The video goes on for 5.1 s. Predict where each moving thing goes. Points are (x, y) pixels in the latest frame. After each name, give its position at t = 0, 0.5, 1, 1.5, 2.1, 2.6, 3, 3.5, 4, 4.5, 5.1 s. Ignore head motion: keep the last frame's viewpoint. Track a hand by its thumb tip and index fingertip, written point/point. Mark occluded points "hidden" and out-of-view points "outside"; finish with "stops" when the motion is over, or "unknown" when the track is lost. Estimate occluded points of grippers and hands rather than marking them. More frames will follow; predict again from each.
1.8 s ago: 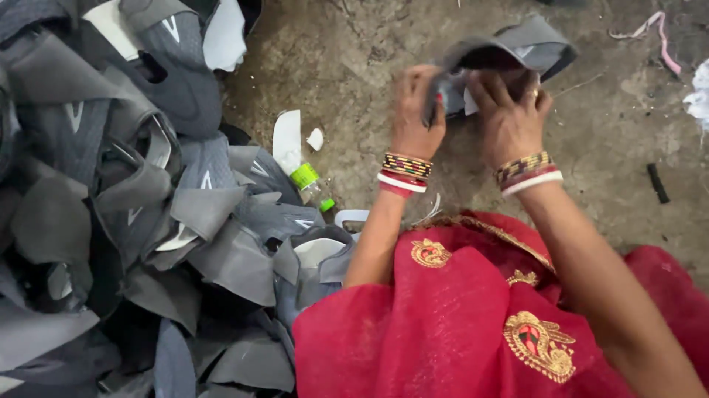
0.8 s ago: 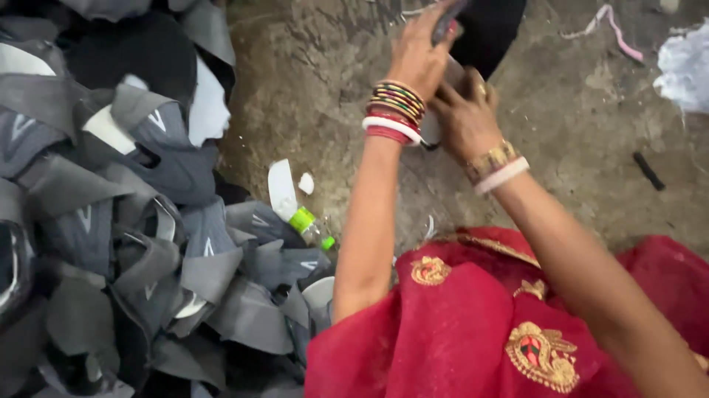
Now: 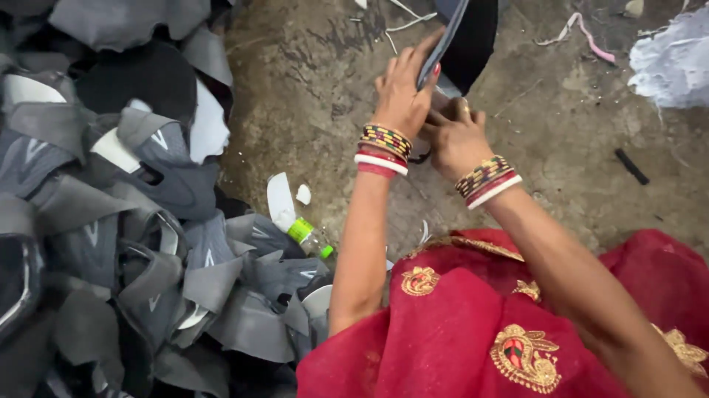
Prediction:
grey shoe upper with white V logo: (463, 50) (419, 119) (372, 162) (434, 141) (416, 131) (384, 141) (377, 146) (392, 131) (404, 139) (406, 137) (428, 130)
whitish rectangular block: (443, 105) (428, 131) (391, 177) (450, 173) (491, 2) (412, 74) (403, 91) (427, 117) (468, 64) (494, 68) (483, 82)
left hand: (436, 71)/(435, 31) (401, 151)/(391, 113) (365, 190)/(356, 174) (405, 149)/(401, 124) (366, 178)/(354, 159) (423, 189)/(411, 148) (424, 189)/(411, 149) (398, 174)/(407, 152) (399, 174)/(402, 154) (397, 164)/(395, 154) (393, 149)/(389, 144)
right hand: (437, 149)/(414, 127) (418, 171)/(397, 147) (403, 198)/(379, 174) (465, 188)/(444, 157) outside (443, 67)/(409, 68) (408, 121)/(388, 84) (436, 154)/(409, 131) (462, 115)/(447, 82) (485, 104)/(482, 59) (478, 128)/(471, 79)

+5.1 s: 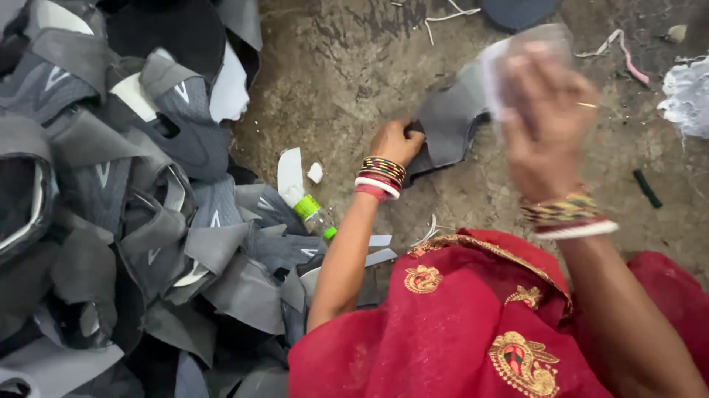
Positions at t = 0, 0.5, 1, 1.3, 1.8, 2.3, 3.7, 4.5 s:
grey shoe upper with white V logo: (454, 119) (425, 138) (446, 117) (444, 124) (454, 112) hidden hidden hidden
whitish rectangular block: (527, 72) (439, 83) (457, 137) (453, 99) (585, 87) hidden outside (642, 113)
grey shoe upper with white V logo: hidden hidden hidden hidden hidden hidden (385, 104) (438, 53)
left hand: (416, 134)/(413, 128) (401, 155)/(409, 130) (401, 156)/(411, 133) (411, 159)/(412, 133) (418, 145)/(400, 139) (533, 102)/(530, 59) (407, 125)/(361, 95) (405, 79)/(407, 56)
right hand: (512, 120)/(516, 67) (449, 131)/(421, 105) (465, 178)/(430, 158) (464, 146)/(432, 123) (586, 103)/(605, 54) unknown

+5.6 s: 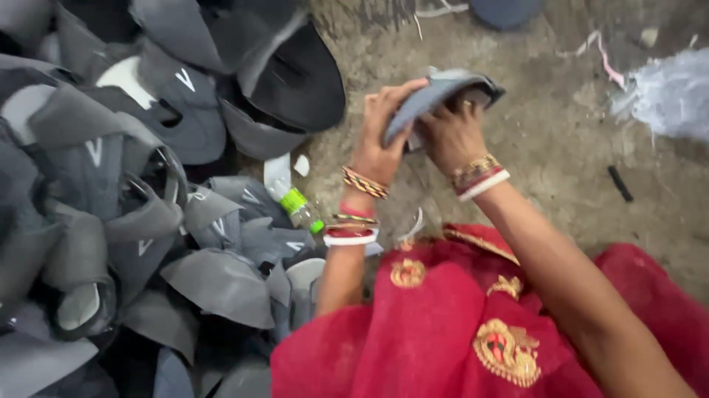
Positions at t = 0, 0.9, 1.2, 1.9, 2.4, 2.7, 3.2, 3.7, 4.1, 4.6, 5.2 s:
whitish rectangular block: (443, 116) (420, 89) (437, 107) (474, 86) (484, 105) (481, 86) (505, 49) (510, 59) (478, 93) (483, 118) (587, 1)
grey shoe upper with white V logo: (441, 97) (409, 84) (432, 86) (500, 98) (543, 32) (550, 20) (542, 11) (541, 13) (499, 59) (512, 66) (463, 106)
left hand: (414, 123)/(421, 83) (393, 118)/(383, 99) (398, 117)/(393, 96) (462, 132)/(453, 83) (492, 56)/(510, 18) (509, 20)/outside (517, 7)/outside (523, 11)/outside (469, 102)/(470, 52) (463, 66)/(470, 42) (395, 146)/(384, 131)
right hand: (424, 128)/(416, 109) (408, 122)/(393, 90) (435, 143)/(416, 110) (466, 117)/(464, 81) (466, 135)/(456, 112) (476, 110)/(464, 87) (477, 82)/(474, 52) (487, 96)/(478, 71) (459, 130)/(453, 100) (494, 151)/(473, 109) outside

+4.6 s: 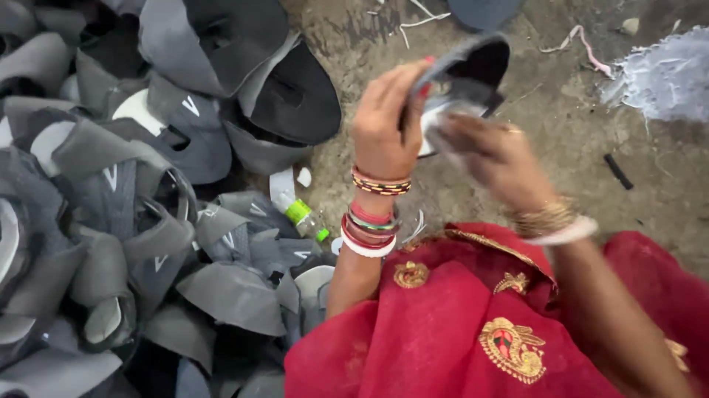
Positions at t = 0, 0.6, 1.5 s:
whitish rectangular block: (456, 130) (542, 15) (424, 72)
grey shoe upper with white V logo: (463, 83) (439, 120) (401, 132)
left hand: (421, 86)/(422, 66) (380, 163)/(368, 149) (430, 179)/(425, 138)
right hand: (470, 160)/(446, 123) outside (419, 115)/(405, 78)

